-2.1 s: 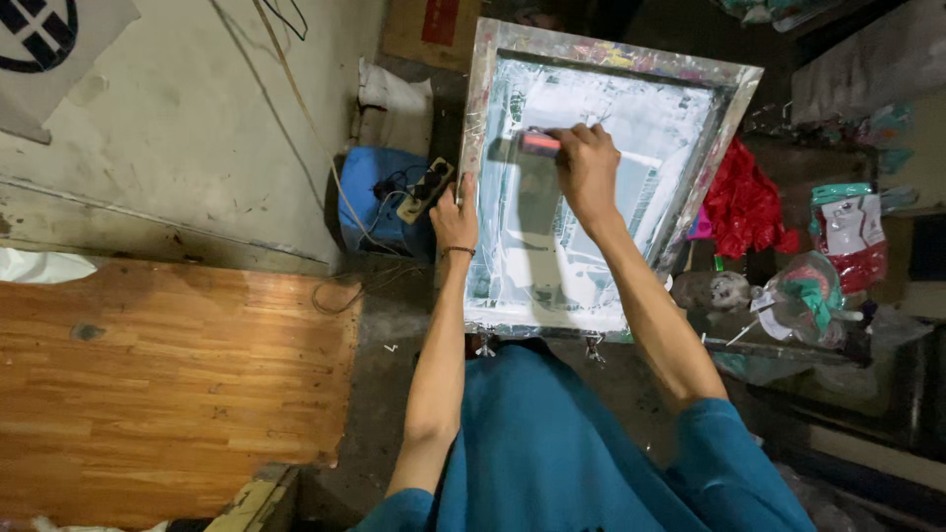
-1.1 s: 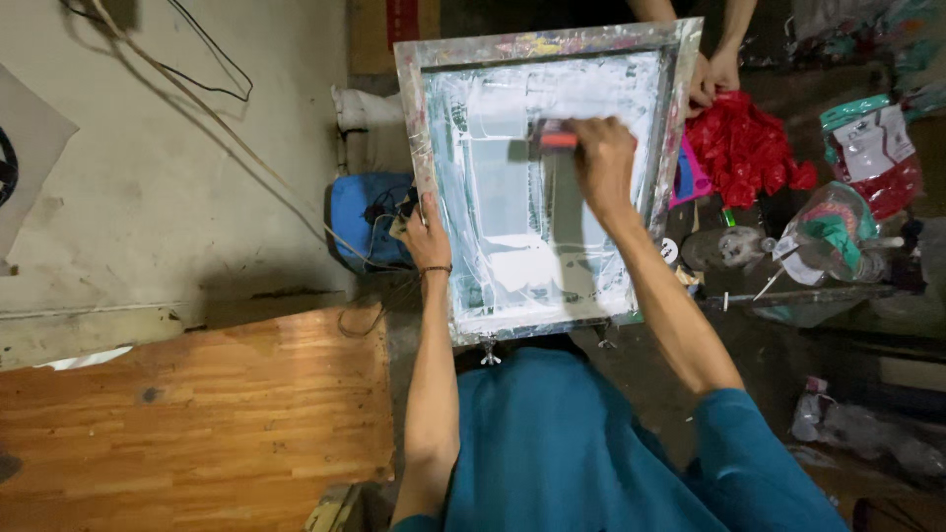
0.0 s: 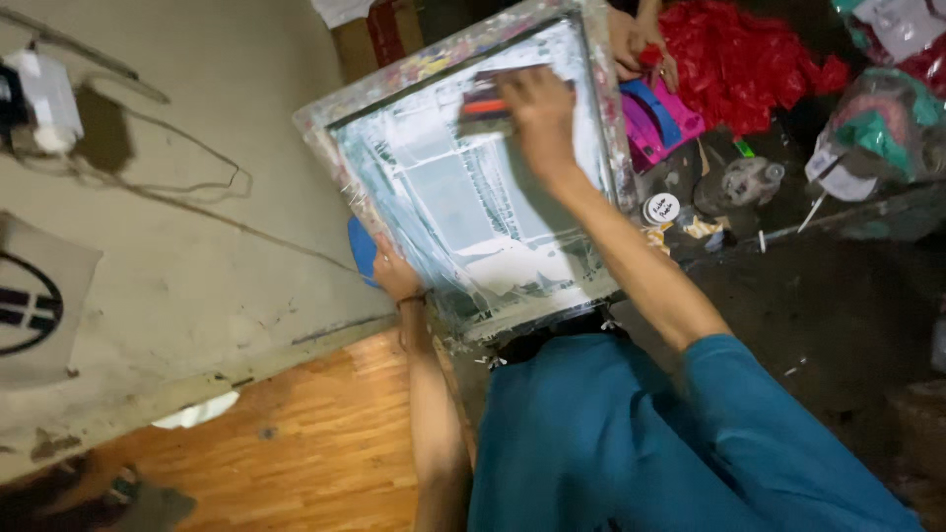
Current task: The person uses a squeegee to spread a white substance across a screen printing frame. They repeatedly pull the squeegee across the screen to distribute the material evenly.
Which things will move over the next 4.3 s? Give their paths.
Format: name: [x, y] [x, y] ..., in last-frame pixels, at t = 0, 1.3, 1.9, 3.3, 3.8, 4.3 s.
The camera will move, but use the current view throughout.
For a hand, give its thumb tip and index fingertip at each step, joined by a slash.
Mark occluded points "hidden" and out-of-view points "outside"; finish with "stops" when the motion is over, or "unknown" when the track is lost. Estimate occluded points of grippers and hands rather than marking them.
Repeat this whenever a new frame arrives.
red and black squeegee: [514, 96] [541, 216] [568, 233] [537, 145] [523, 151] [554, 234]
left hand: [377, 236]/[395, 242] [376, 230]/[382, 229] [378, 232]/[395, 234] [390, 223]/[396, 224] [406, 221]/[407, 227] [399, 215]/[406, 219]
right hand: [511, 102]/[500, 88] [535, 215]/[520, 205] [559, 245]/[546, 220] [529, 155]/[517, 138] [515, 147]/[506, 145] [551, 242]/[535, 231]

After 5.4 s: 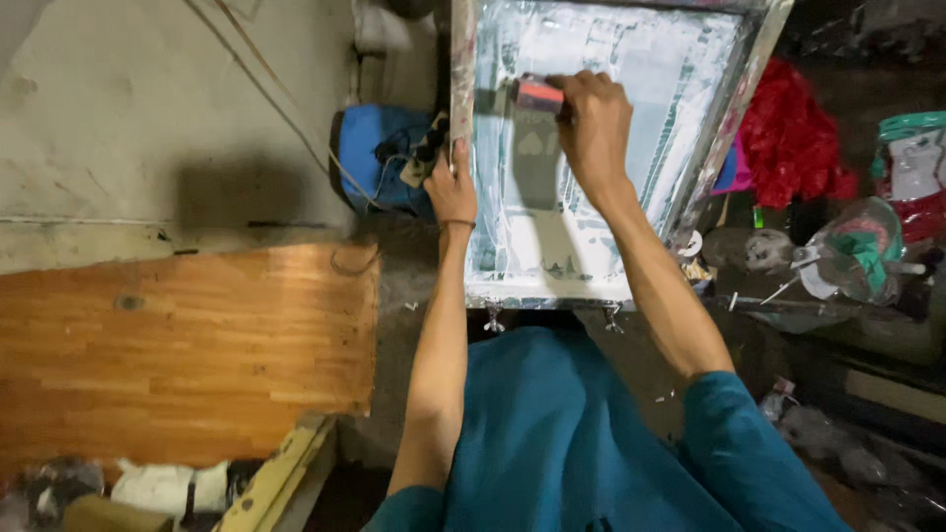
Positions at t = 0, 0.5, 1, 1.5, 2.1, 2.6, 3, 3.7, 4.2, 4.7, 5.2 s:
red and black squeegee: [569, 100] [528, 121] [583, 244] [621, 295] [639, 287] [656, 277] [656, 279] [579, 290] [567, 253] [622, 255] [613, 253]
screen printing frame: [591, 140] [556, 158] [589, 150] [587, 154] [576, 140] [562, 150] [557, 147] [569, 157] [593, 170] [594, 151] [574, 145]
left hand: [461, 146]/[458, 143] [455, 140]/[457, 177] [458, 138]/[462, 149] [448, 143]/[455, 158] [434, 146]/[438, 140] [431, 142]/[432, 135] [418, 138]/[428, 138] [424, 141]/[446, 157] [453, 150]/[467, 166] [453, 137]/[459, 131] [443, 130]/[451, 128]
right hand: [574, 110]/[547, 81] [537, 128]/[527, 127] [572, 259]/[568, 230] [604, 299]/[618, 285] [618, 288]/[633, 276] [639, 284]/[652, 273] [640, 285]/[653, 276] [575, 294]/[566, 280] [573, 256]/[556, 237] [615, 261]/[605, 243] [607, 258]/[603, 251]

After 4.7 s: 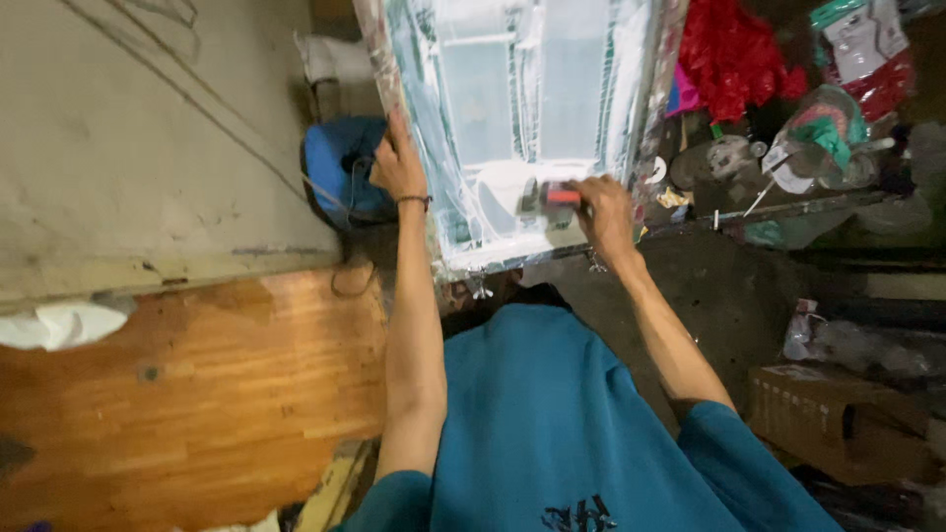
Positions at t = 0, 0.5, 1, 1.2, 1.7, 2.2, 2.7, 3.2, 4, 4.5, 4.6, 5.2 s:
red and black squeegee: [582, 195] [576, 198] [587, 214] [590, 197] [606, 154] [605, 158] [600, 176] [583, 108] [548, 74] [525, 185] [508, 186] [489, 36]
screen printing frame: [528, 100] [512, 104] [507, 102] [503, 103] [508, 104] [508, 103] [517, 105] [524, 105] [509, 150] [518, 113] [521, 109] [534, 94]
left hand: [392, 117]/[401, 115] [385, 116]/[395, 117] [383, 113]/[394, 124] [382, 114]/[390, 125] [385, 116]/[392, 125] [384, 117]/[393, 129] [388, 115]/[396, 127] [391, 113]/[401, 125] [396, 166]/[393, 158] [396, 111]/[403, 107] [397, 114]/[408, 124] [405, 124]/[408, 126]
right hand: [578, 202]/[564, 188] [572, 204]/[566, 198] [580, 227]/[573, 206] [585, 208]/[573, 190] [604, 168]/[590, 147] [602, 167]/[590, 146] [593, 182]/[585, 171] [573, 106]/[567, 110] [533, 74]/[527, 67] [532, 189]/[511, 180] [498, 191]/[491, 183] [487, 43]/[459, 28]

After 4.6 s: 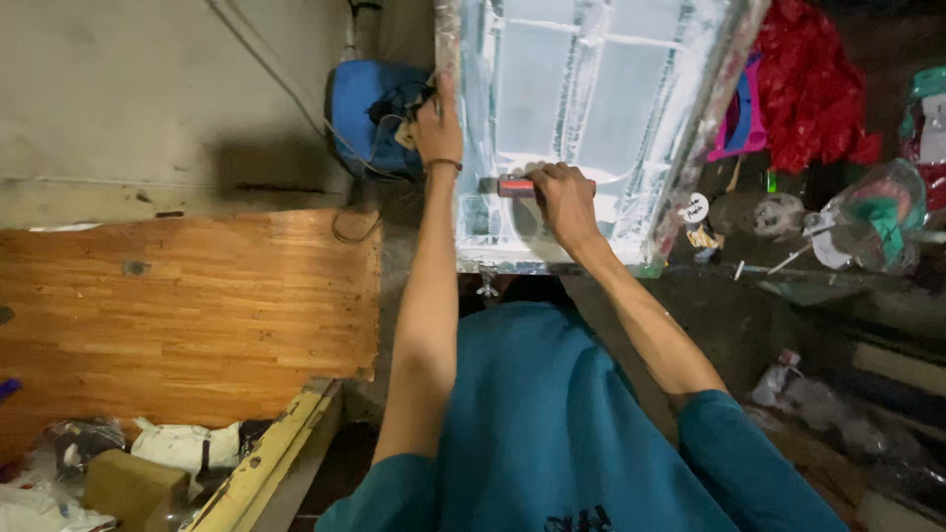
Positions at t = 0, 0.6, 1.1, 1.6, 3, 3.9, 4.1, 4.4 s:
red and black squeegee: [544, 186] [574, 24] [540, 60] [550, 176] [637, 247] [600, 230] [614, 227] [579, 248]
screen printing frame: [582, 106] [602, 96] [558, 116] [578, 104] [554, 102] [569, 111] [566, 118] [572, 124]
left hand: [445, 79]/[454, 89] [451, 93]/[453, 93] [446, 78]/[452, 125] [443, 70]/[449, 95] [406, 96]/[418, 110] [426, 89]/[442, 109] [420, 93]/[429, 91] [424, 92]/[442, 118]
right hand: [532, 189]/[528, 178] [570, 31]/[543, 4] [566, 68]/[548, 56] [541, 190]/[532, 166] [621, 253]/[631, 232] [594, 238]/[587, 225] [614, 237]/[601, 210] [574, 255]/[568, 238]

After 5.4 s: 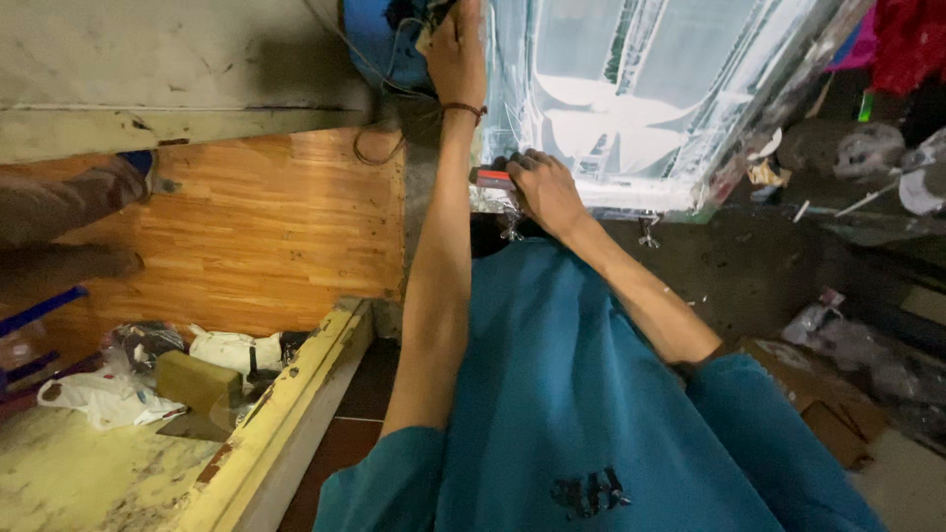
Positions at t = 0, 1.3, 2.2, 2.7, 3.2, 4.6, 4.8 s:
red and black squeegee: [516, 179] [586, 169] [699, 158] outside hidden outside outside
screen printing frame: [628, 66] [622, 83] [620, 20] [630, 5] [597, 44] [629, 10] [619, 16]
left hand: [464, 12]/[484, 25] [462, 2]/[474, 30] outside outside/[472, 33] outside/[460, 34] outside/[483, 6] outside/[483, 15]
right hand: [510, 189]/[514, 177] [585, 182]/[578, 154] [689, 184]/[685, 139] outside unknown

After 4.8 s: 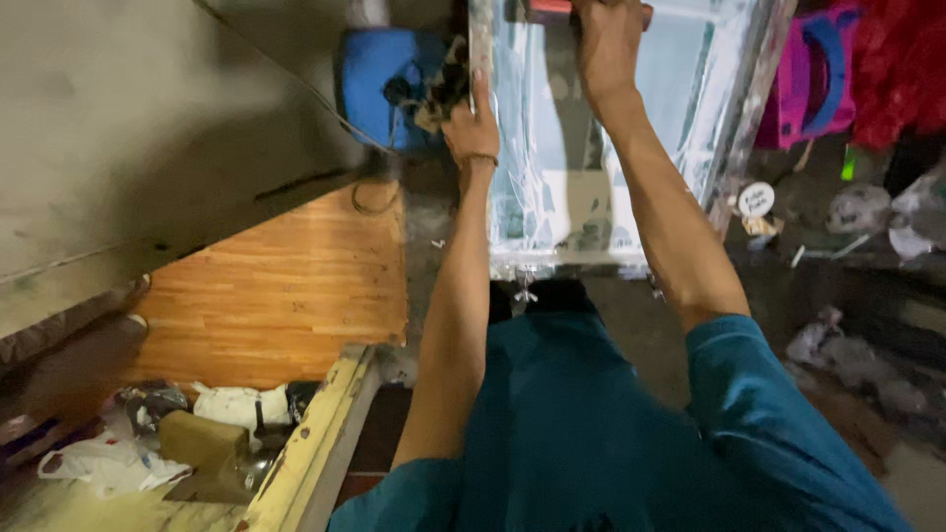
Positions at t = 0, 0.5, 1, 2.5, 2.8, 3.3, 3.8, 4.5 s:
red and black squeegee: [588, 10] [593, 186] [662, 260] [556, 252] [554, 254] [656, 255] [670, 262] [597, 243]
screen printing frame: [618, 106] [630, 99] [635, 90] [630, 166] [625, 174] stops
left hand: [478, 82]/[484, 103] [477, 75]/[482, 88] [458, 102]/[469, 113] [473, 124]/[476, 147] [473, 110]/[479, 131] [473, 112]/[490, 108] [473, 115]/[490, 121] [473, 113]/[491, 107]
right hand: [565, 7]/[585, 23] [579, 194]/[573, 178] [646, 271]/[662, 247] [560, 263]/[546, 239] [556, 263]/[548, 248] [654, 267]/[641, 248] [671, 271]/[654, 244] [586, 259]/[584, 228]

